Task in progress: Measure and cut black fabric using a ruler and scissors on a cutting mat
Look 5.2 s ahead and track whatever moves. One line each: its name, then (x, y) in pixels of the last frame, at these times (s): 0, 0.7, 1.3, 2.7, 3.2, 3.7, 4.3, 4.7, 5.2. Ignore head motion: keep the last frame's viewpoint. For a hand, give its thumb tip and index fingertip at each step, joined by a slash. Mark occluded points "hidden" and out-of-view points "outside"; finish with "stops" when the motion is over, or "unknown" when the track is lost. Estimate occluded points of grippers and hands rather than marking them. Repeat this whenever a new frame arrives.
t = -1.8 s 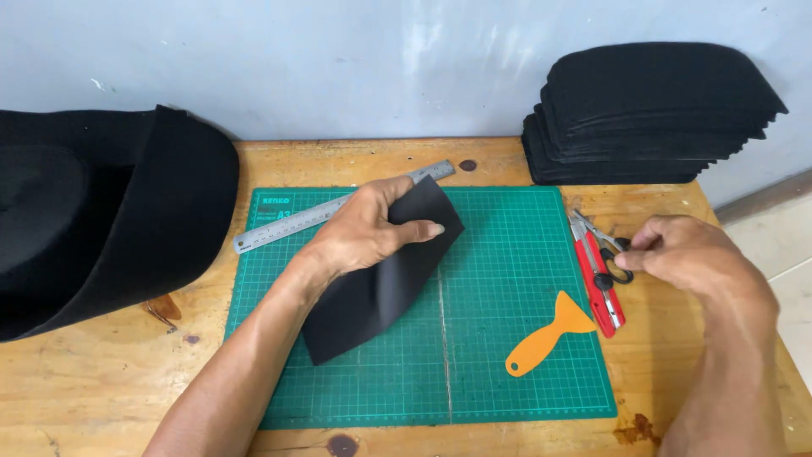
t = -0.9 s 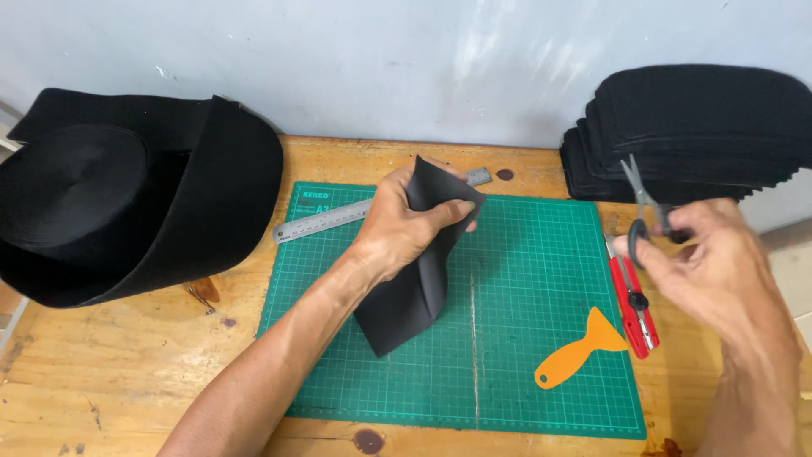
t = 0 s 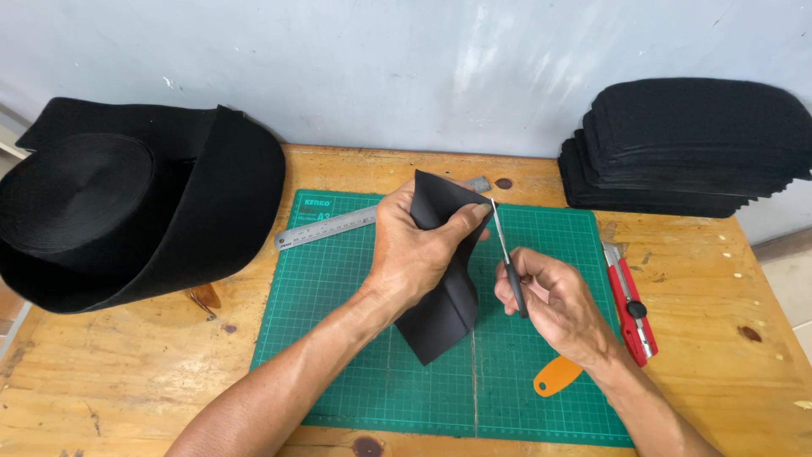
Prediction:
black fabric piece: (447, 273) (446, 273) (471, 297) (472, 295) (467, 291) (457, 284) (454, 284) (453, 284) (445, 280)
left hand: (486, 205)/(479, 192) (489, 210)/(481, 198) (501, 223)/(486, 221) (500, 226)/(489, 217) (502, 226)/(493, 214) (497, 228)/(490, 211) (494, 226)/(490, 209) stops

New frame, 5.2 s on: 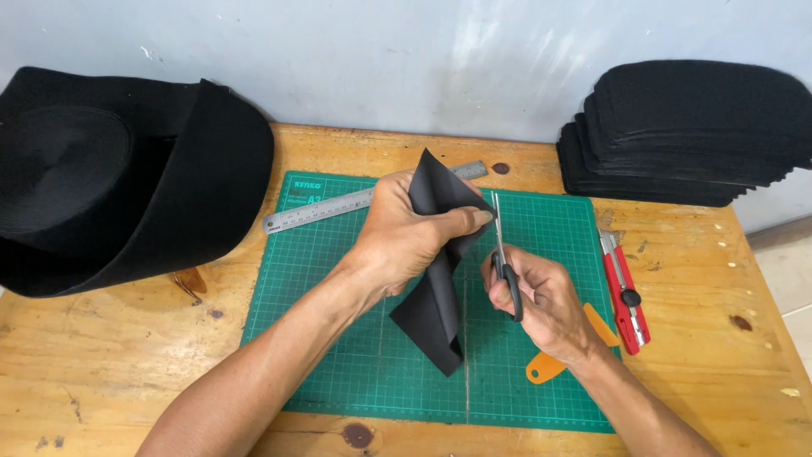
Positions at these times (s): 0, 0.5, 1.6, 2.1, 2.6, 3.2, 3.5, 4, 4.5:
black fabric piece: (439, 267) (431, 261) (420, 258) (418, 258) (418, 261) (417, 259) (423, 258) (464, 279) (463, 303)
black-handled scissors: (501, 256) (499, 262) (496, 267) (494, 267) (497, 267) (498, 266) (528, 244) (541, 243) (540, 229)
left hand: (487, 216)/(485, 199) (477, 218)/(477, 199) (466, 226)/(459, 209) (465, 229)/(456, 212) (465, 231)/(456, 214) (468, 226)/(457, 212) (463, 217)/(452, 203) (504, 243)/(495, 226) (510, 294)/(494, 246)
right hand: (486, 282)/(492, 302) (486, 288)/(492, 304) (484, 297)/(498, 314) (483, 296)/(497, 314) (489, 292)/(498, 314) (481, 290)/(508, 309) (519, 261)/(519, 285) (517, 255)/(530, 231) (517, 257)/(543, 223)

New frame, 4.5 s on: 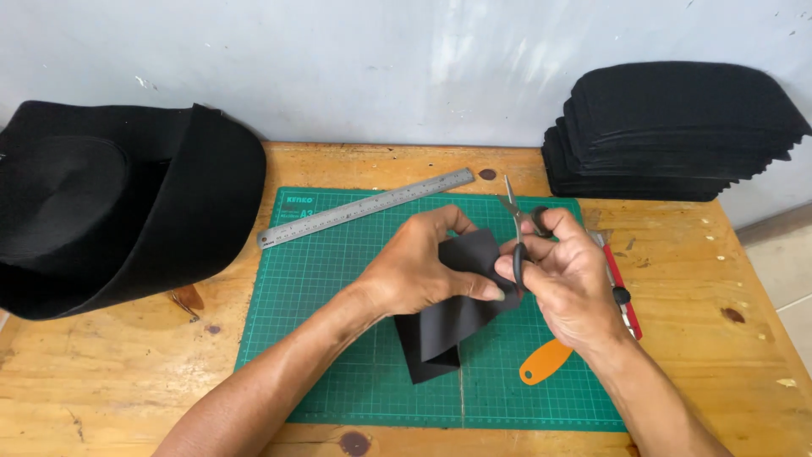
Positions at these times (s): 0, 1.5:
black fabric piece: (450, 307) (408, 271)
black-handled scissors: (521, 231) (487, 255)
left hand: (493, 295)/(478, 250) (444, 203)/(461, 203)
right hand: (501, 259)/(525, 226) (476, 280)/(486, 297)

